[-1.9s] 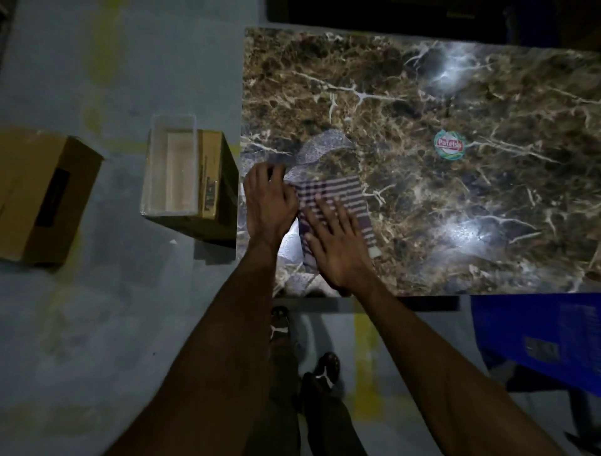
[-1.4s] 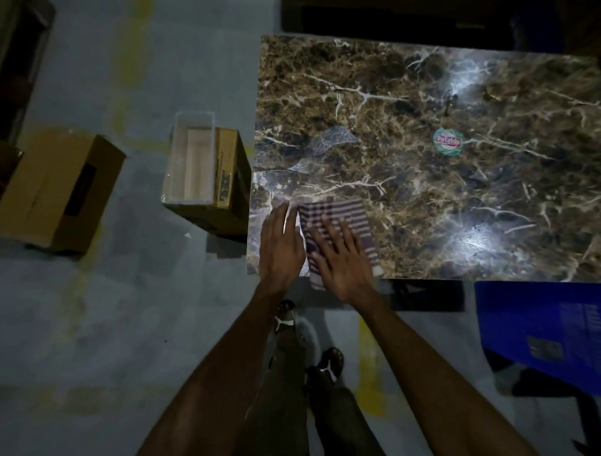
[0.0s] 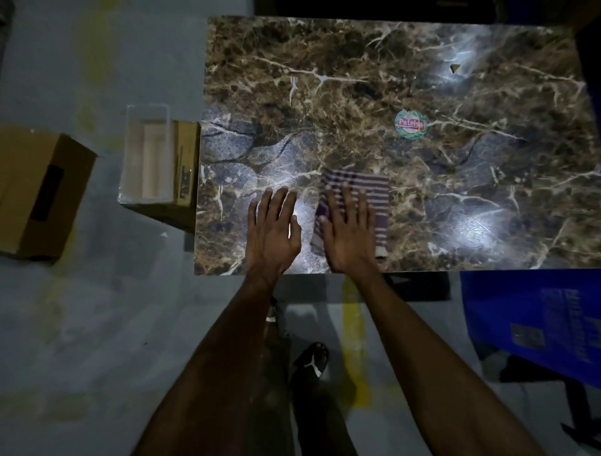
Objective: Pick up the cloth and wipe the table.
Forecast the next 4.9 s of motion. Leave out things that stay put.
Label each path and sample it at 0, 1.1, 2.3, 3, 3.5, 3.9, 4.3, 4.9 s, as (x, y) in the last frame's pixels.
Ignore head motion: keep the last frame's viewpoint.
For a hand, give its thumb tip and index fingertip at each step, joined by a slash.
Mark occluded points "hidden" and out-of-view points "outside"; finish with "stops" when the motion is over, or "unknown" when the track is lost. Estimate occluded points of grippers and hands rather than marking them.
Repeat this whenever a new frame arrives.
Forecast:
purple and white striped cloth: (352, 216) (338, 213) (341, 204) (345, 142) (347, 134) (355, 140) (329, 131) (338, 108)
left hand: (291, 217)/(290, 193) (290, 219)/(288, 194) (280, 199)/(278, 194) (284, 132)/(277, 106) (284, 132)/(278, 106) (284, 133)/(277, 107) (284, 132)/(277, 108) (275, 81)/(272, 62)
right hand: (326, 217)/(336, 190) (311, 218)/(316, 191) (320, 202)/(324, 179) (323, 133)/(332, 107) (324, 125)/(333, 100) (335, 134)/(340, 108) (308, 129)/(308, 105) (317, 107)/(316, 82)

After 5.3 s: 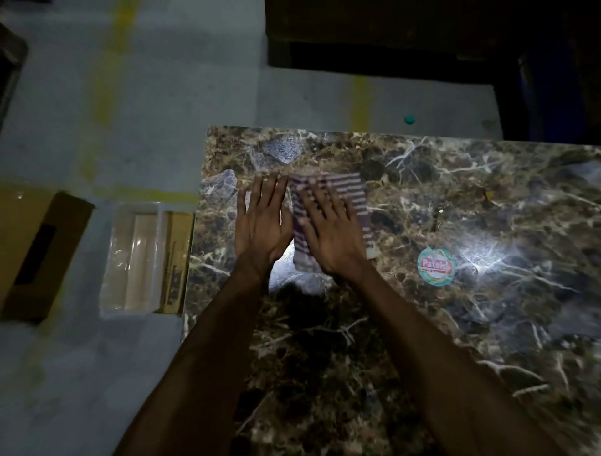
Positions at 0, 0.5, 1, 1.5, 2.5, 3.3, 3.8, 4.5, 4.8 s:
purple and white striped cloth: (332, 220) (330, 200) (336, 184) (341, 170) (360, 172) (366, 158) (392, 166) (380, 214) (425, 231)
left hand: (284, 204)/(280, 175) (284, 204)/(280, 174) (284, 205)/(279, 173) (284, 205)/(280, 176) (289, 175)/(285, 148) (309, 183)/(307, 159) (314, 183)/(318, 160) (327, 215)/(318, 188) (338, 224)/(325, 192)
right hand: (307, 217)/(310, 187) (304, 196)/(308, 166) (311, 177)/(315, 149) (318, 161)/(323, 134) (339, 166)/(343, 140) (345, 146)/(354, 123) (371, 157)/(379, 132) (356, 207)/(358, 179) (402, 224)/(403, 194)

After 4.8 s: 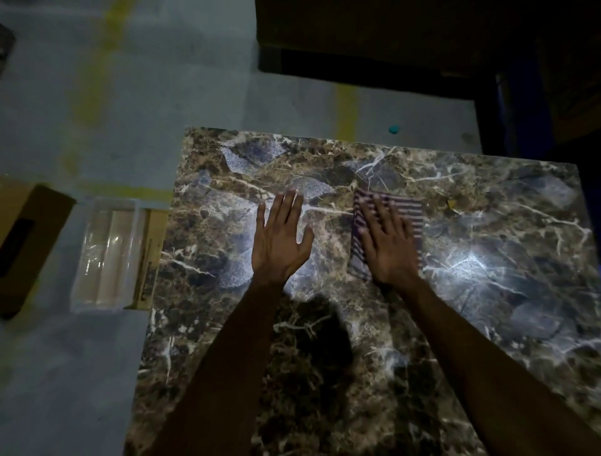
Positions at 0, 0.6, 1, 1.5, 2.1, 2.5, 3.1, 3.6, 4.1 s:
purple and white striped cloth: (387, 235) (375, 220) (351, 232) (345, 217) (345, 248) (376, 278) (372, 304) (382, 323) (385, 381)
left hand: (307, 226)/(295, 195) (307, 225)/(297, 194) (303, 222)/(297, 194) (304, 222)/(297, 194) (304, 227)/(300, 208) (300, 306)/(294, 276) (305, 316)/(296, 285) (312, 330)/(304, 309) (308, 350)/(303, 319)
right hand: (366, 228)/(369, 200) (352, 212)/(356, 185) (330, 232)/(328, 204) (323, 216)/(321, 189) (319, 246)/(321, 218) (351, 268)/(357, 239) (345, 295)/(352, 265) (358, 315)/(365, 284) (361, 372)/(363, 339)

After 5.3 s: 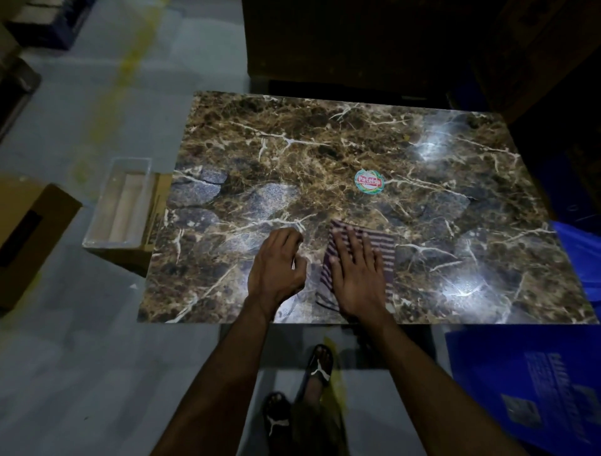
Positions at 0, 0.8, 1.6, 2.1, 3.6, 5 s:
purple and white striped cloth: (359, 269) (380, 289) (418, 256) (422, 244) (418, 195) (393, 160)
left hand: (297, 258)/(299, 245) (322, 261)/(323, 231) (344, 245)/(337, 219) (344, 243)/(337, 217) (345, 167)/(344, 152) (347, 149)/(347, 132)
right hand: (337, 259)/(341, 233) (356, 286)/(354, 257) (394, 248)/(399, 223) (401, 242)/(403, 219) (395, 190)/(400, 173) (375, 160)/(374, 142)

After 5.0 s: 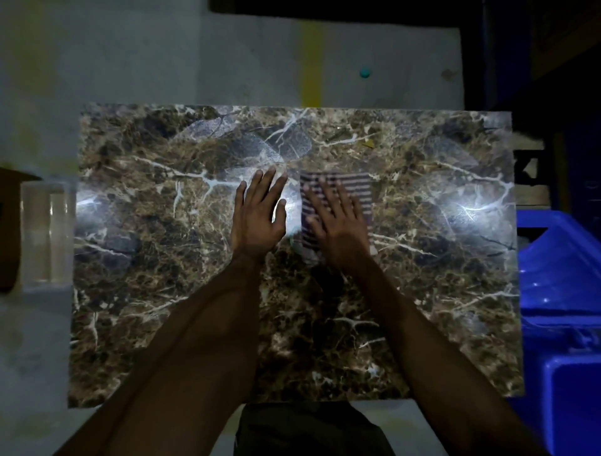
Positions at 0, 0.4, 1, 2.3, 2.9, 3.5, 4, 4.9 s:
purple and white striped cloth: (336, 215) (326, 207) (313, 146) (333, 172) (324, 176) (315, 195) (313, 171) (415, 181)
left hand: (280, 199)/(281, 174) (274, 196)/(271, 170) (266, 195)/(258, 170) (271, 196)/(268, 168) (270, 197)/(268, 169) (262, 193)/(258, 172) (272, 196)/(265, 167) (273, 197)/(267, 169)
right hand: (314, 215)/(315, 187) (303, 207)/(306, 178) (291, 144)/(287, 118) (311, 167)/(312, 139) (301, 172)/(302, 144) (292, 193)/(291, 165) (292, 171)/(291, 142) (392, 173)/(398, 146)

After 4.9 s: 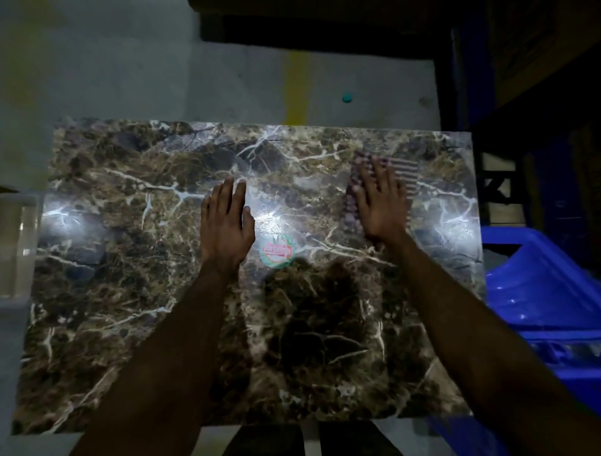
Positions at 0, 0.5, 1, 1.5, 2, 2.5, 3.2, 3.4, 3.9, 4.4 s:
purple and white striped cloth: (381, 195) (351, 237) (306, 223) (310, 255) (328, 306) (359, 324) (332, 369) (354, 394) (343, 375) (339, 384)
left hand: (243, 209)/(238, 182) (267, 224)/(253, 201) (261, 223)/(255, 201) (262, 236)/(258, 216) (272, 340)/(269, 312) (273, 347)/(270, 320) (281, 362)/(279, 331) (282, 363)/(280, 331) (282, 361)/(282, 332) (294, 359)/(286, 328)
right hand: (359, 187)/(364, 162) (327, 239)/(323, 211) (282, 226)/(278, 200) (286, 254)/(286, 226) (302, 301)/(308, 271) (335, 316)/(346, 288) (309, 361)/(313, 333) (330, 386)/(331, 355) (321, 368)/(320, 339) (317, 379)/(315, 350)

